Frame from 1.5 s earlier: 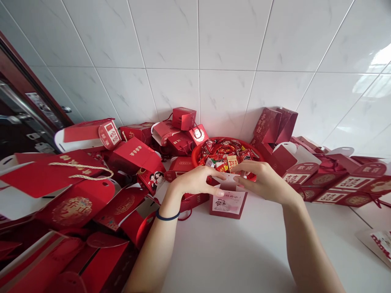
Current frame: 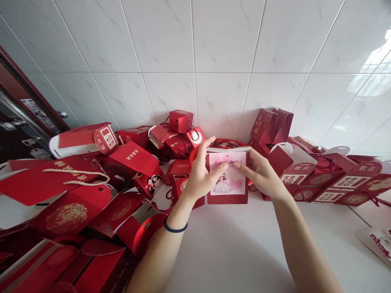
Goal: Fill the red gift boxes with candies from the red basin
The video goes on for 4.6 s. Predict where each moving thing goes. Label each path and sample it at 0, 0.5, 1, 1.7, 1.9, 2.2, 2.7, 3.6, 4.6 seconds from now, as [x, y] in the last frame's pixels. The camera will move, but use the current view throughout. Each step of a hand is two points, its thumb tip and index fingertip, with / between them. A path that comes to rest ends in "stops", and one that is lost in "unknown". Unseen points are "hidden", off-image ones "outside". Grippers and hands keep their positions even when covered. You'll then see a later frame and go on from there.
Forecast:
red gift bag with pink wedding-couple picture: [228, 177] [232, 181] [232, 176] [229, 178] [233, 182] [233, 184] [235, 180] [237, 181] [232, 189]
left hand: [227, 162]/[215, 137] [231, 165]/[216, 135] [229, 160]/[222, 142] [232, 165]/[227, 153] [233, 165]/[226, 151] [230, 164]/[226, 151] [230, 161]/[220, 142] [219, 156]/[207, 135] [227, 162]/[227, 157]
right hand: [235, 161]/[231, 156] [246, 157]/[234, 155] [248, 154]/[245, 159] [244, 157]/[233, 153] [243, 160]/[234, 156] [242, 162]/[234, 158] [243, 157]/[234, 162] [243, 158]/[237, 161] [240, 158]/[240, 169]

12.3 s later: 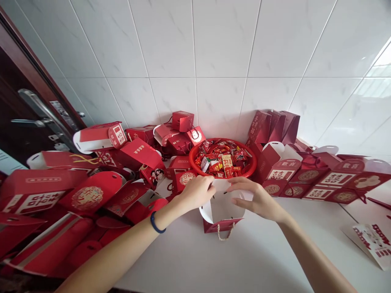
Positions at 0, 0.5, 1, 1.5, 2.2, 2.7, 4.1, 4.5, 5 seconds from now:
red gift box with rope handle and white interior: [221, 212] [219, 212] [217, 213] [217, 206] stops
left hand: [210, 186]/[210, 192] [203, 190]/[206, 184] [199, 193]/[198, 197] [200, 190]/[201, 188] [203, 180]/[206, 178] [219, 175]/[219, 177] [221, 178]/[221, 181] [223, 174]/[222, 178] [222, 158]/[222, 165]
right hand: [230, 200]/[226, 194] [227, 225]/[221, 195] [227, 226]/[221, 194] [229, 212]/[229, 190] [236, 201]/[232, 186] [233, 173]/[229, 173] [229, 161]/[228, 162] stops

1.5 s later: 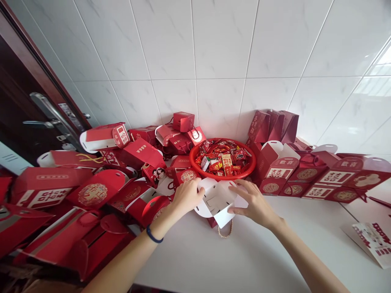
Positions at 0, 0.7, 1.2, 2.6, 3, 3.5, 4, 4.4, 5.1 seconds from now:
left hand: [199, 188]/[200, 187] [202, 178]/[205, 177] [219, 174]/[218, 176] [220, 177]/[220, 179] [222, 173]/[221, 177] [222, 157]/[221, 164] [221, 156]/[222, 159] [221, 154]/[220, 160] [214, 150]/[217, 148]
right hand: [228, 209]/[228, 188] [234, 198]/[231, 184] [232, 172]/[228, 172] [228, 160]/[227, 161] [228, 159]/[228, 161] [228, 160]/[227, 161] [226, 159]/[230, 164] [226, 159]/[231, 165] [225, 164]/[229, 164]

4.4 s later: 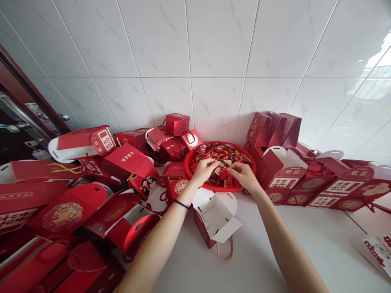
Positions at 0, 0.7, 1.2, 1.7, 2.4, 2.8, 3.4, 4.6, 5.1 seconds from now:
handful of red and gold wrapped candies: [227, 172] [232, 171] [234, 166] [237, 166] [237, 166] [236, 166] [238, 167] [237, 167] [244, 162]
left hand: [219, 161]/[218, 167] [212, 156]/[215, 153] [216, 165]/[217, 160] [207, 152]/[212, 151] [211, 162]/[212, 155] [220, 165]/[217, 162] [211, 152]/[214, 157] [221, 157]/[221, 160] [214, 146]/[212, 151]
right hand: [225, 168]/[231, 174] [224, 173]/[228, 173] [228, 165]/[230, 167] [230, 160]/[228, 161] [231, 161]/[228, 161] [231, 161]/[230, 162] [232, 160]/[230, 161] [230, 162]/[229, 165] [240, 154]/[237, 160]

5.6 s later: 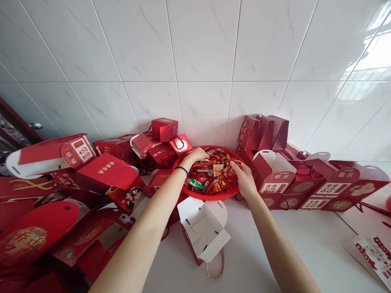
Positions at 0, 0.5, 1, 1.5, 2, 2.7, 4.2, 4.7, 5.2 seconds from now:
red gift box with rope handle and white interior: [203, 232] [203, 232] [203, 232] [203, 232] [203, 232] [203, 232] [206, 239] [210, 242] [215, 243]
handful of red and gold wrapped candies: [235, 167] [235, 168] [236, 167] [237, 167] [233, 167] [228, 169] [213, 218] [220, 220] [217, 214]
red and white snack packet: hidden hidden hidden [196, 171] [201, 179] [206, 185] [161, 245] [168, 235] [175, 233]
left hand: [210, 158]/[206, 158] [208, 168]/[209, 165] [213, 166]/[212, 164] [209, 163]/[208, 152] [213, 167]/[215, 156] [220, 173]/[221, 165] [181, 236]/[191, 233] [185, 227]/[194, 225] [196, 228]/[196, 227]
right hand: [230, 160]/[229, 164] [233, 158]/[230, 165] [234, 158]/[231, 164] [232, 159]/[232, 164] [229, 162]/[229, 163] [223, 165]/[224, 163] [203, 221]/[200, 218] [213, 218]/[208, 224] [199, 209]/[208, 212]

